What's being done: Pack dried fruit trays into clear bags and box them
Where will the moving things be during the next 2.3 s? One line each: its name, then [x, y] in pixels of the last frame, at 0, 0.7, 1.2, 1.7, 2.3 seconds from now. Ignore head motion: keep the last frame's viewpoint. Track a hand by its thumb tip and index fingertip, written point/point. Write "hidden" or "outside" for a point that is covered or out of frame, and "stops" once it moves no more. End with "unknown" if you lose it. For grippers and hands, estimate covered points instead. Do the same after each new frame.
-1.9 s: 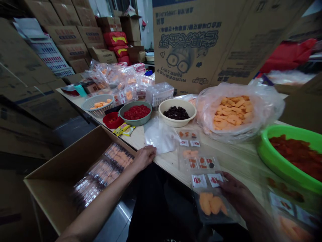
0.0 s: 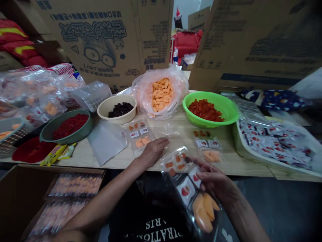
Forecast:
filled dried fruit tray: [191, 190] [194, 186] [194, 181] [182, 164] [177, 154]
clear plastic bag: [171, 136] [172, 138] [173, 139] [177, 142] [176, 144]
left hand: [163, 146]/[169, 145] [163, 152]/[182, 143] [161, 154]/[182, 148] [169, 166]/[185, 155] [174, 179]/[178, 160]
right hand: [200, 172]/[190, 157] [198, 171]/[192, 160] [197, 166]/[190, 156] [190, 155]/[191, 149] [176, 144]/[174, 141]

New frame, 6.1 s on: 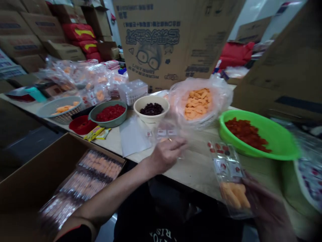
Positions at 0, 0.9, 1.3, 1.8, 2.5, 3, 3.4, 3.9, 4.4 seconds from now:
filled dried fruit tray: [229, 178] [229, 209] [215, 198] [216, 183] [211, 177] [212, 174] [210, 172] [208, 167] [205, 167]
clear plastic bag: [182, 145] [198, 138] [212, 151] [211, 153] [210, 148] [210, 146] [212, 147] [208, 143] [209, 152]
left hand: [180, 151]/[189, 151] [190, 150]/[199, 155] [194, 157]/[213, 153] [205, 158]/[208, 146] [194, 150]/[195, 151] [195, 149]/[194, 147] [195, 149]/[199, 142] [195, 145]/[197, 139] [202, 151]/[198, 142]
right hand: [242, 182]/[239, 168] [259, 211]/[241, 189] [234, 198]/[223, 184] [233, 188]/[227, 179] [232, 183]/[228, 173] [231, 181]/[228, 172] [226, 179]/[224, 170] [222, 171]/[218, 163] [216, 163]/[213, 160]

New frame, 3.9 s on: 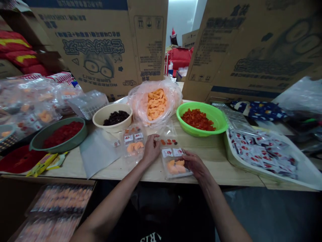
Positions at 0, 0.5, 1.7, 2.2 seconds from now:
filled dried fruit tray: [174, 157] [172, 158] [176, 159] [170, 147]
clear plastic bag: [169, 136] [171, 144] [174, 153] [169, 143]
left hand: [159, 141]/[159, 136] [166, 145]/[162, 137] [179, 186]/[180, 168] [170, 164]/[167, 152]
right hand: [181, 157]/[179, 151] [176, 152]/[175, 150] [184, 150]/[184, 147] [174, 163]/[168, 163]

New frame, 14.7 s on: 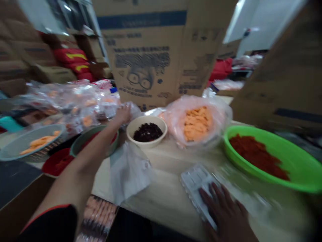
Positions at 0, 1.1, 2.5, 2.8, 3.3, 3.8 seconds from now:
stack of empty clear trays: hidden [220, 211] outside outside outside outside
empty clear plastic tray: [244, 194] [272, 221] [199, 202] [208, 206] [173, 193] [189, 188]
empty clear plastic tray: hidden hidden [207, 209] [216, 213] [220, 203] [224, 197]
left hand: [134, 114]/[131, 107] [205, 197]/[197, 187] [206, 197]/[196, 201] [228, 218]/[218, 207] [169, 181]/[166, 179] [237, 237]/[225, 206]

